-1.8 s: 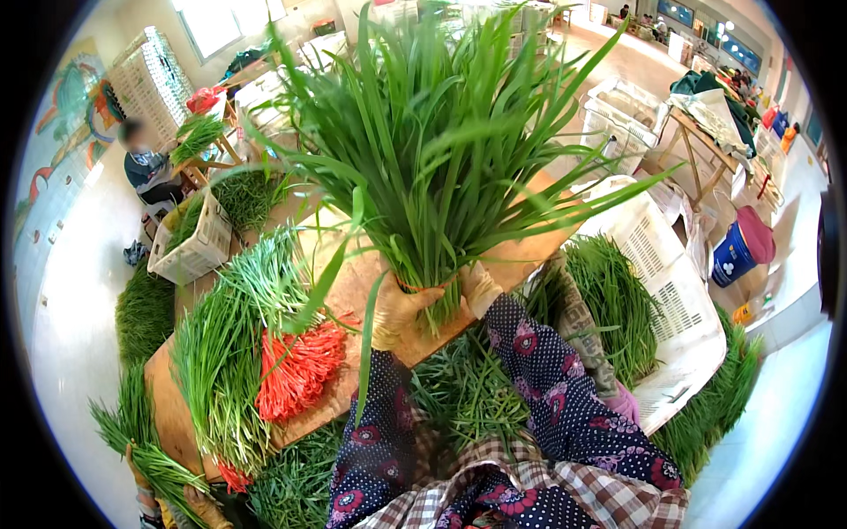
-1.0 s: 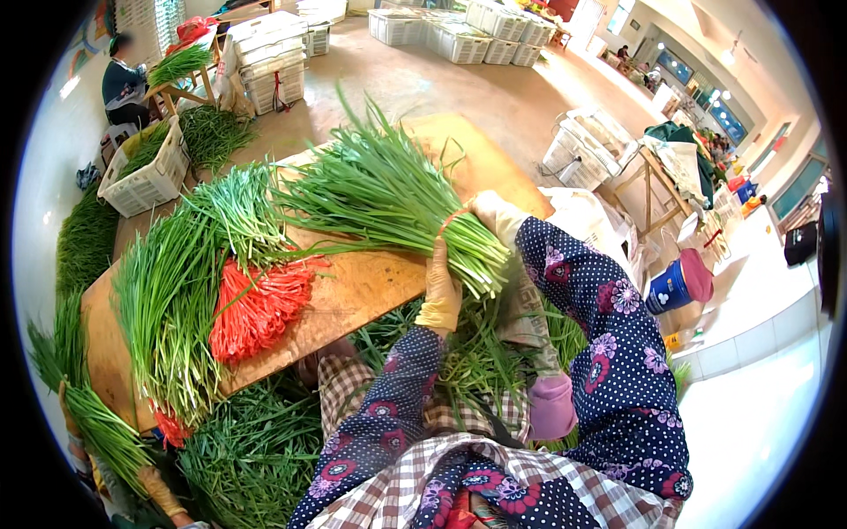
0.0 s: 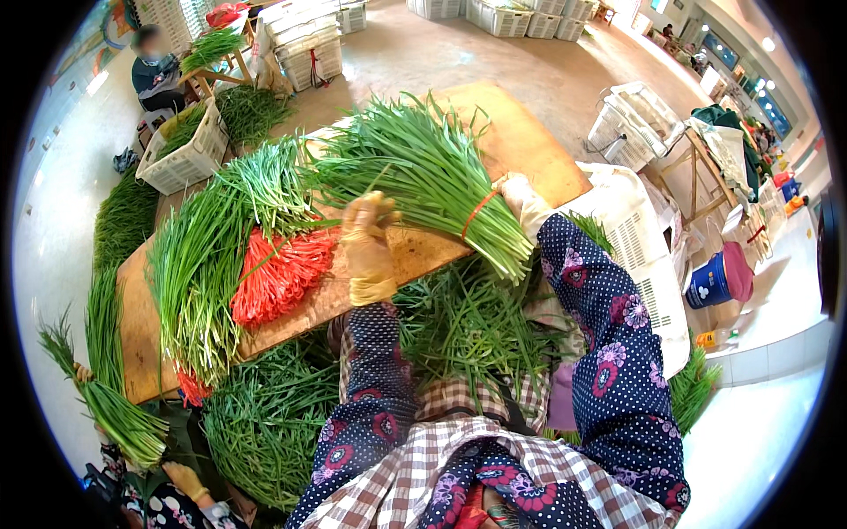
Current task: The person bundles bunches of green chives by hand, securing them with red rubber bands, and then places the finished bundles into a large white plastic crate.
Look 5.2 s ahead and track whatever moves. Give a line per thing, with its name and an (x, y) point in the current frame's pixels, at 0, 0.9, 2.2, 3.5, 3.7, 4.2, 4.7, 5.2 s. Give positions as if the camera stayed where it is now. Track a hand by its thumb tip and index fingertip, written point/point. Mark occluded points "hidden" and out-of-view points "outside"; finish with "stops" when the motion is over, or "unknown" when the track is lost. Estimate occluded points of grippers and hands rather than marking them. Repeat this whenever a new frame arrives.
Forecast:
bundle of green chives: (423, 179) (419, 184) (436, 180) (463, 177) (460, 178) (459, 178) (461, 177) (466, 173)
red tie band: (479, 208) (467, 202) (491, 196) stops
left hand: (370, 200)/(376, 196) (417, 323)/(411, 308) (486, 194)/(488, 193) (479, 198)/(480, 197) (478, 199)/(479, 199) (474, 200)/(473, 199) (478, 201)/(476, 198) (490, 204)/(486, 198)
right hand: (493, 186)/(492, 185) (482, 184)/(487, 184) (487, 186)/(487, 183) (492, 200)/(520, 160) (490, 201)/(519, 162) (487, 200)/(504, 162) (493, 200)/(499, 169) (509, 190)/(501, 178)

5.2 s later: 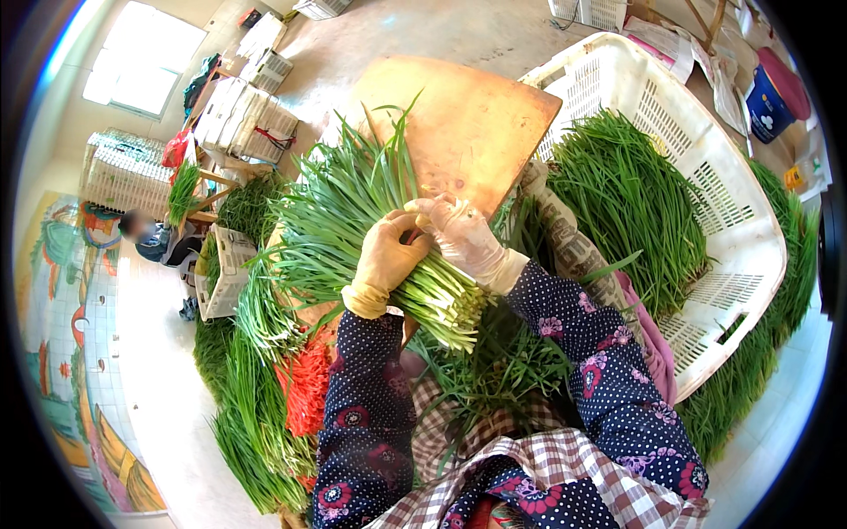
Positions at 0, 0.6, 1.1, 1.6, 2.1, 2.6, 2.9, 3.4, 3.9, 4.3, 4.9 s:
bundle of green chives: (371, 231) (369, 227) (363, 230) (348, 253) (338, 253) (339, 254) (347, 243) (355, 229) (358, 225) (350, 246) (376, 226)
red tie band: (416, 231) (418, 228) (410, 246) (402, 264) (347, 316) hidden hidden hidden hidden (356, 312) (363, 310)
left hand: (427, 235)/(423, 225) (412, 238)/(411, 239) (412, 236)/(419, 226) (394, 270)/(390, 253) (368, 321)/(305, 293) (366, 312)/(354, 301) (385, 304)/(316, 288) (365, 303)/(345, 299) (334, 291)/(350, 281) (376, 302)/(326, 271) (386, 297)/(370, 277)
right hand: (427, 217)/(411, 208) (423, 228)/(419, 215) (435, 231)/(430, 226) (398, 248)/(397, 260) (367, 311)/(367, 319) (325, 326)/(329, 334) (361, 309)/(358, 316) (326, 317)/(330, 317) (314, 314)/(316, 310) (364, 309)/(372, 319) (326, 311)/(333, 312)

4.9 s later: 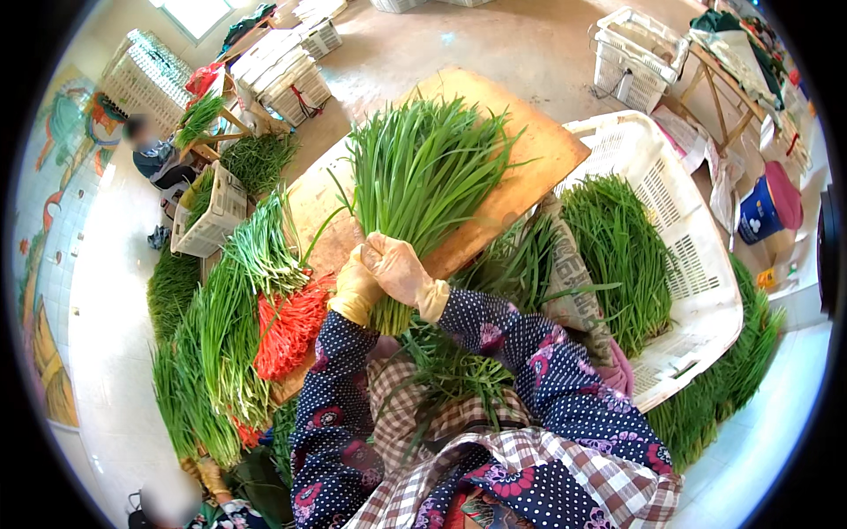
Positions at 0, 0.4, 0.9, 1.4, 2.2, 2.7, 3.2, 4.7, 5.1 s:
bundle of green chives: (417, 196) (403, 199) (396, 213) (404, 291) (461, 348) (447, 317) (434, 206) (452, 226) (485, 215)
red tie band: (388, 260) (393, 260) (384, 243) (368, 231) (440, 290) (431, 283) (382, 186) (363, 229) hidden
left hand: (395, 265)/(384, 244) (413, 268)/(368, 214) (360, 247)/(349, 216) (390, 275)/(362, 161) (450, 305)/(415, 221) (467, 333)/(414, 250) (433, 206)/(419, 179) (361, 218)/(321, 175) (429, 197)/(417, 152)
right hand: (357, 249)/(359, 254) (403, 242)/(407, 220) (414, 238)/(380, 225) (375, 228)/(389, 139) (438, 343)/(484, 183) (415, 305)/(426, 188) (371, 218)/(355, 154) (399, 265)/(397, 265) (437, 260)/(433, 251)

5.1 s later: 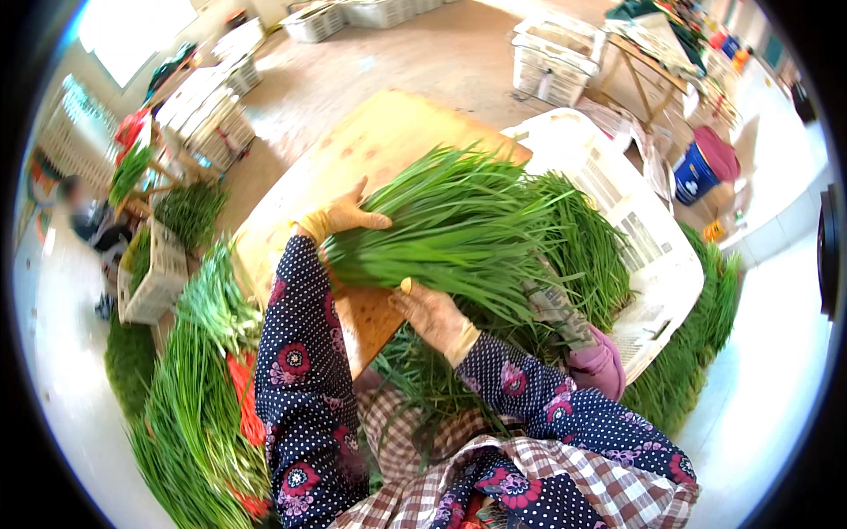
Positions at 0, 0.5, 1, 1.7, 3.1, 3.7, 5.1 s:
bundle of green chives: (443, 231) (441, 213) (283, 159) (307, 163) (366, 261) stops
left hand: (386, 222)/(363, 180) (396, 247)/(377, 184) (296, 215)/(280, 190) (297, 204)/(277, 181) (302, 216)/(313, 223) (355, 299)/(360, 294) (363, 296)/(360, 282)
right hand: (406, 284)/(398, 276) (391, 270)/(402, 234) (300, 239)/(296, 176) (319, 231)/(310, 199) (367, 196)/(386, 199) (402, 287)/(407, 287) (466, 322)/(451, 316)

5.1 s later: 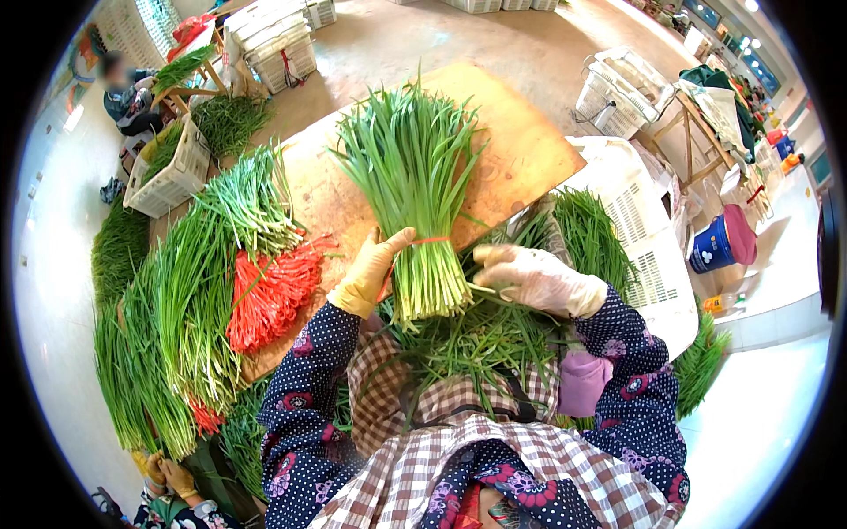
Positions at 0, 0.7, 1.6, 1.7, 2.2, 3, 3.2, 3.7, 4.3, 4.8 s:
bundle of green chives: (417, 198) (415, 196) (412, 194) (416, 194) (414, 199) (416, 200) (415, 192) (441, 195) (447, 201) (438, 202)
red tie band: (429, 241) (421, 253) (424, 257) (426, 255) (418, 261) (424, 256) (423, 246) (430, 238) (442, 243) (435, 248)
left hand: (410, 230)/(405, 220) (411, 186)/(386, 172) (414, 187)/(373, 179) (413, 184)/(376, 175) (385, 179)/(371, 168) (379, 205)/(348, 212) (410, 212)/(397, 205) (408, 217)/(390, 180) (424, 212)/(438, 218) (420, 219)/(439, 226)
right hand: (502, 284)/(491, 272) (421, 127)/(414, 109) (508, 54)/(498, 58) (535, 95)/(521, 102) (426, 168)/(412, 150) (477, 213)/(481, 180) (450, 236)/(446, 219) (454, 250)/(420, 242) (462, 261)/(431, 253) (463, 253)/(438, 264)

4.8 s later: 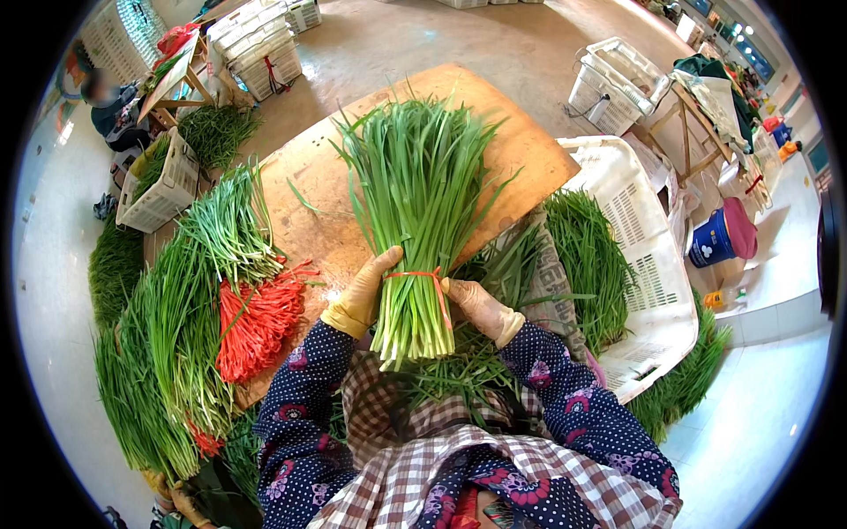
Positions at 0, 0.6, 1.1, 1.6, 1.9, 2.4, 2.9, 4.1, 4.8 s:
bundle of green chives: (418, 225) (414, 234) (417, 232) (421, 230) (417, 226) (423, 231) (419, 230) (424, 267) (423, 283)
red tie band: (417, 274) (423, 278) (430, 277) (435, 274) (436, 277) (440, 278) (439, 278) (428, 303) (412, 326)
left hand: (398, 247)/(421, 249) (413, 263)/(414, 238) (420, 263)/(417, 235) (426, 261)/(416, 230) (429, 262)/(419, 231) (429, 261)/(421, 233) (428, 262)/(418, 232) (411, 291)/(429, 287) (389, 313)/(411, 310)
right hand: (445, 279)/(422, 288) (428, 249)/(428, 232) (437, 194)/(447, 191) (428, 242)/(430, 235) (473, 146)/(473, 146) (468, 247)/(465, 229) (445, 172)/(455, 166) (490, 227)/(484, 228) (516, 323)/(541, 269)

